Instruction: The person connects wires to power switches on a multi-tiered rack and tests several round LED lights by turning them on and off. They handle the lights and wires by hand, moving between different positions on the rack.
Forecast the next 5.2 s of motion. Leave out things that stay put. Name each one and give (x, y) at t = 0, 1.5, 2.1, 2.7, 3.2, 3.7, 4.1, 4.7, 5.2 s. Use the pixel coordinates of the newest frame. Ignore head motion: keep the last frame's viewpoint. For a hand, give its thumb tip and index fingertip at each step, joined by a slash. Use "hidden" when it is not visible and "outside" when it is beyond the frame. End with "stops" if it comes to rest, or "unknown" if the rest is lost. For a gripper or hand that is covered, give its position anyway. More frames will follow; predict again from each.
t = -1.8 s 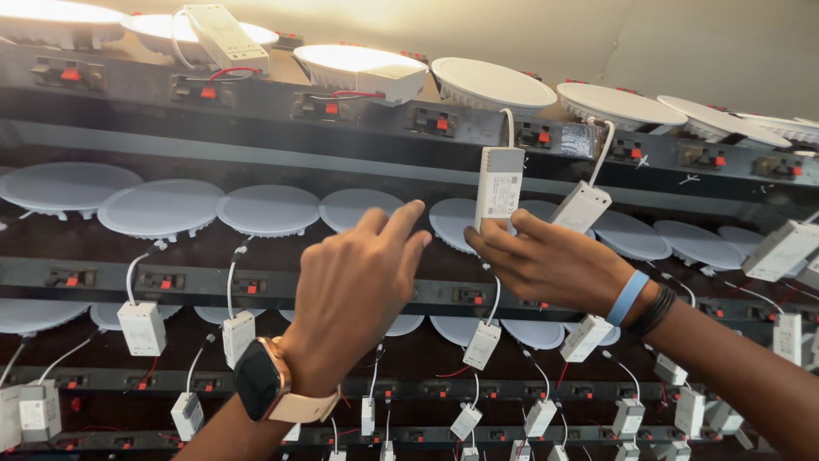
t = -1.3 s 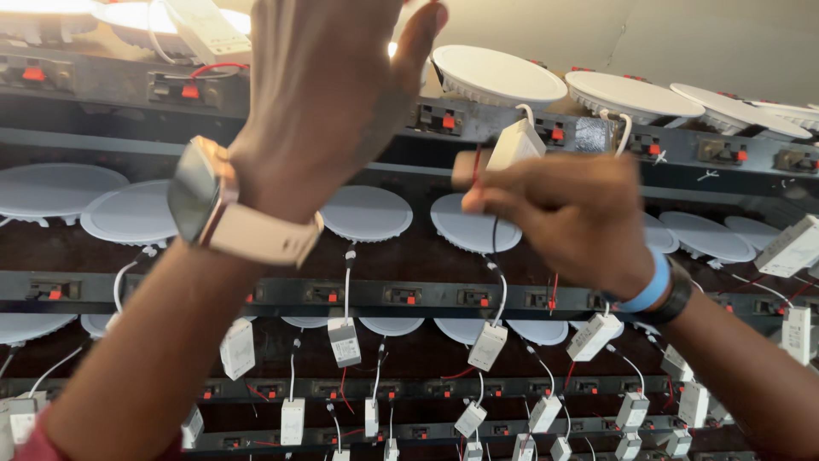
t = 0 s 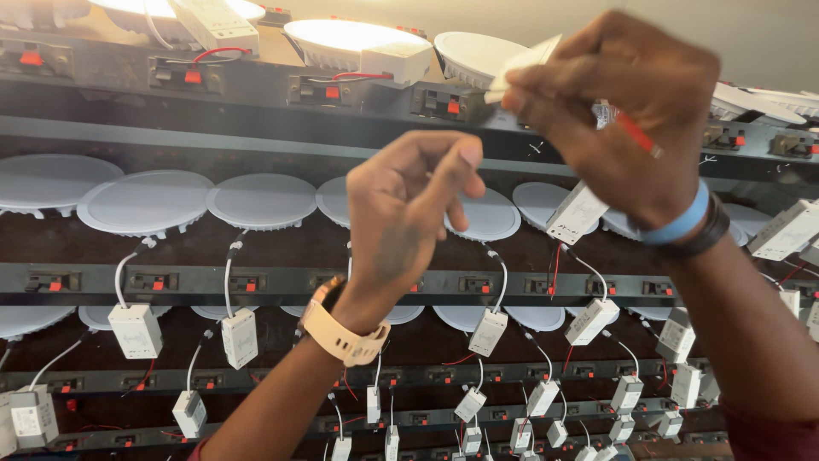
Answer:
left hand: (465, 154)/(471, 156) (429, 170)/(422, 155) (415, 180)/(456, 106) (403, 188)/(457, 112) (393, 171)/(431, 102) (394, 173)/(420, 103) (395, 167)/(435, 103) (401, 178)/(437, 108) (401, 194)/(434, 111)
right hand: (524, 94)/(525, 82) (520, 71)/(523, 62) (501, 87)/(506, 81) (491, 90)/(492, 79) (524, 125)/(501, 84) (505, 99)/(494, 88) (494, 72)/(480, 70) (478, 83)/(475, 83) (473, 86)/(470, 75)

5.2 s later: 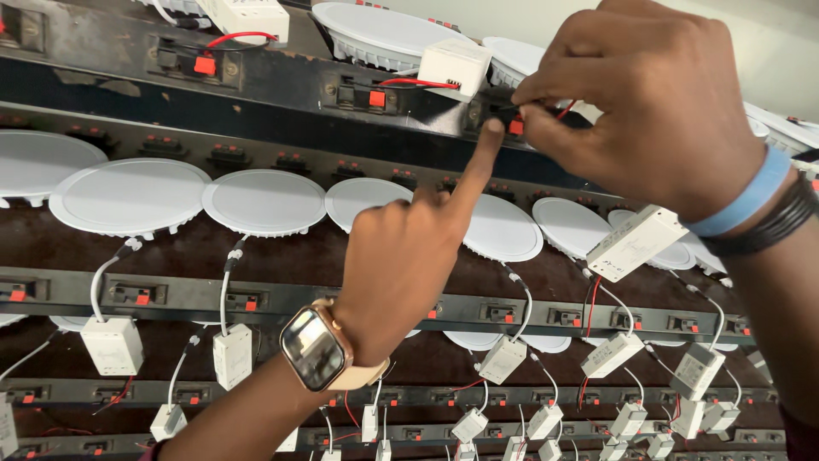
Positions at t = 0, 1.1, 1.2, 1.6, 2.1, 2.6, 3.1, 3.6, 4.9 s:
white LED driver box with red and black wires: hidden hidden (568, 107) (433, 71) (514, 78) stops
white LED driver box with red and black wires: (636, 243) (623, 237) (620, 235) (653, 237) (751, 51) (733, 123) (755, 168) hidden hidden
right hand: (537, 107)/(536, 94) (605, 307)/(577, 282) (609, 312)/(575, 290) (641, 316)/(636, 312) outside/(816, 6) (667, 119)/(670, 101) (707, 153)/(717, 122) (688, 82)/(696, 76) (748, 134)/(762, 117)

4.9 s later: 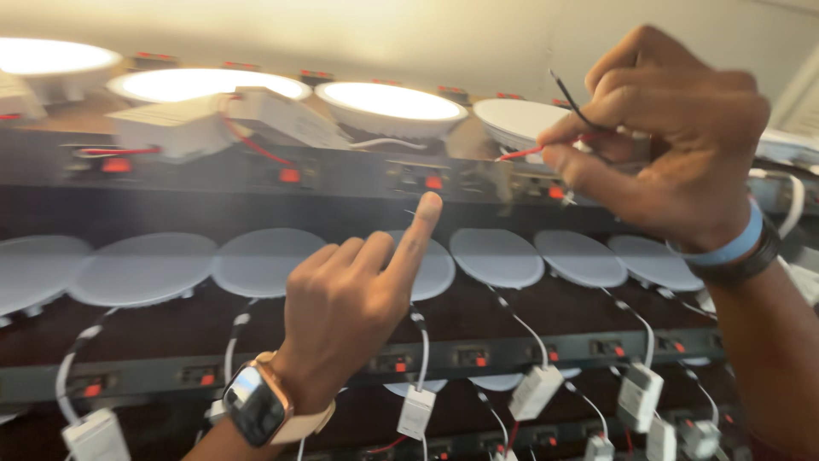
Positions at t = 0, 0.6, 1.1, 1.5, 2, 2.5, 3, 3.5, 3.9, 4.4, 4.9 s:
white LED driver box with red and black wires: hidden hidden hidden hidden hidden (635, 177) (638, 190) (626, 193) stops
left hand: (388, 248)/(432, 189) (520, 265)/(559, 203) (494, 262)/(551, 196) (492, 270)/(551, 197) (489, 274)/(550, 196) (504, 263)/(536, 196) (488, 270)/(534, 199) (489, 272)/(536, 198) (496, 270)/(534, 197) (508, 258)/(531, 191) (510, 256)/(531, 189)
right hand: (548, 145)/(552, 126) (603, 185)/(601, 161) (585, 188)/(588, 167) (581, 190)/(592, 164) (575, 197)/(573, 171) (617, 146)/(631, 133) (584, 188)/(588, 178) (570, 195)/(575, 183) stops

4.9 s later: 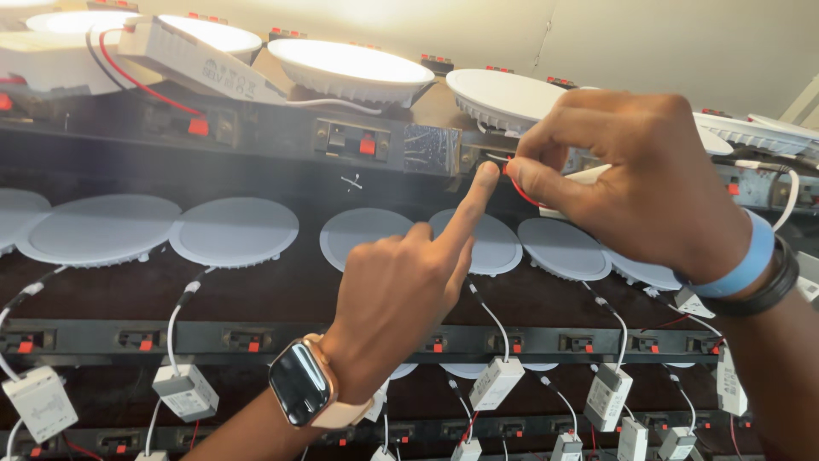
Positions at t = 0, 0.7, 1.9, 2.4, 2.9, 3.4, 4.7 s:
white LED driver box with red and black wires: (582, 179) (560, 218) (727, 143) (500, 131) (561, 203) stops
white LED driver box with red and black wires: hidden (753, 283) (729, 256) (810, 73) outside outside hidden
left hand: (464, 241)/(485, 167) (494, 298)/(467, 307) (547, 142)/(541, 99) (449, 78)/(436, 47) (499, 108)/(486, 74) (532, 110)/(522, 68) (687, 148)/(699, 129)
right hand: (519, 169)/(533, 165) (788, 133)/(772, 121) (712, 306)/(672, 290) (804, 90)/(806, 78) (806, 90)/(805, 104) (817, 111)/(808, 105) unknown

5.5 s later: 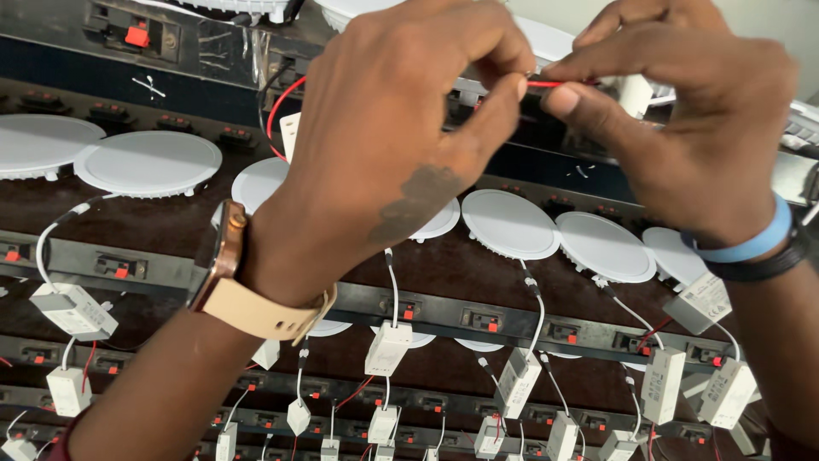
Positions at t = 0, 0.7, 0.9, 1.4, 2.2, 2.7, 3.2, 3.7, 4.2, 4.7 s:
white LED driver box with red and black wires: (633, 93) hidden hidden hidden hidden hidden (599, 69) hidden hidden (590, 85)
left hand: (516, 84)/(503, 78) (502, 197)/(487, 142) (550, 155)/(520, 99) (526, 158)/(538, 138) (466, 174)/(496, 111) (454, 208)/(496, 119) (446, 200)/(473, 124) (437, 197)/(482, 126) (451, 205)/(490, 130) (467, 264)/(507, 181)
right hand: (557, 101)/(564, 78) (541, 104)/(558, 88) (554, 130)/(546, 97) (576, 119)/(575, 108) (536, 102)/(542, 88) (525, 112)/(530, 93) (547, 71)/(549, 48) (518, 97)/(504, 78) (515, 86)/(503, 70) (789, 100)/(787, 83)

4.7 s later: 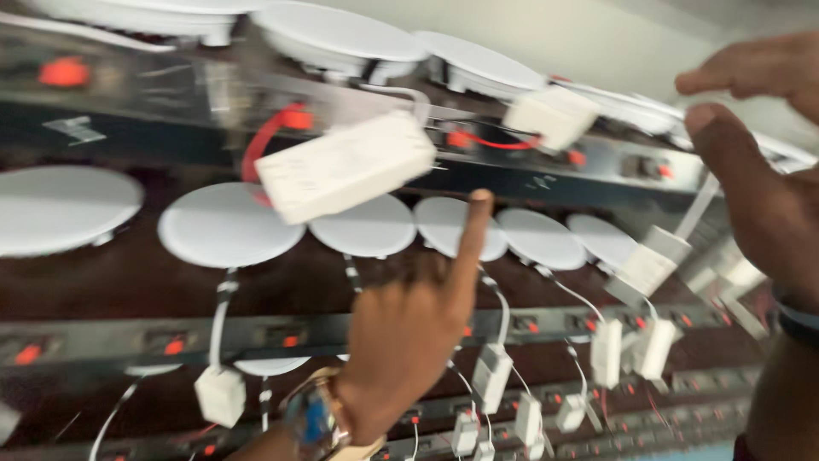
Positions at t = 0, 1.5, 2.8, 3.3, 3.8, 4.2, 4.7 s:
white and grey LED driver box with label: (649, 265) hidden (612, 99) hidden hidden hidden hidden

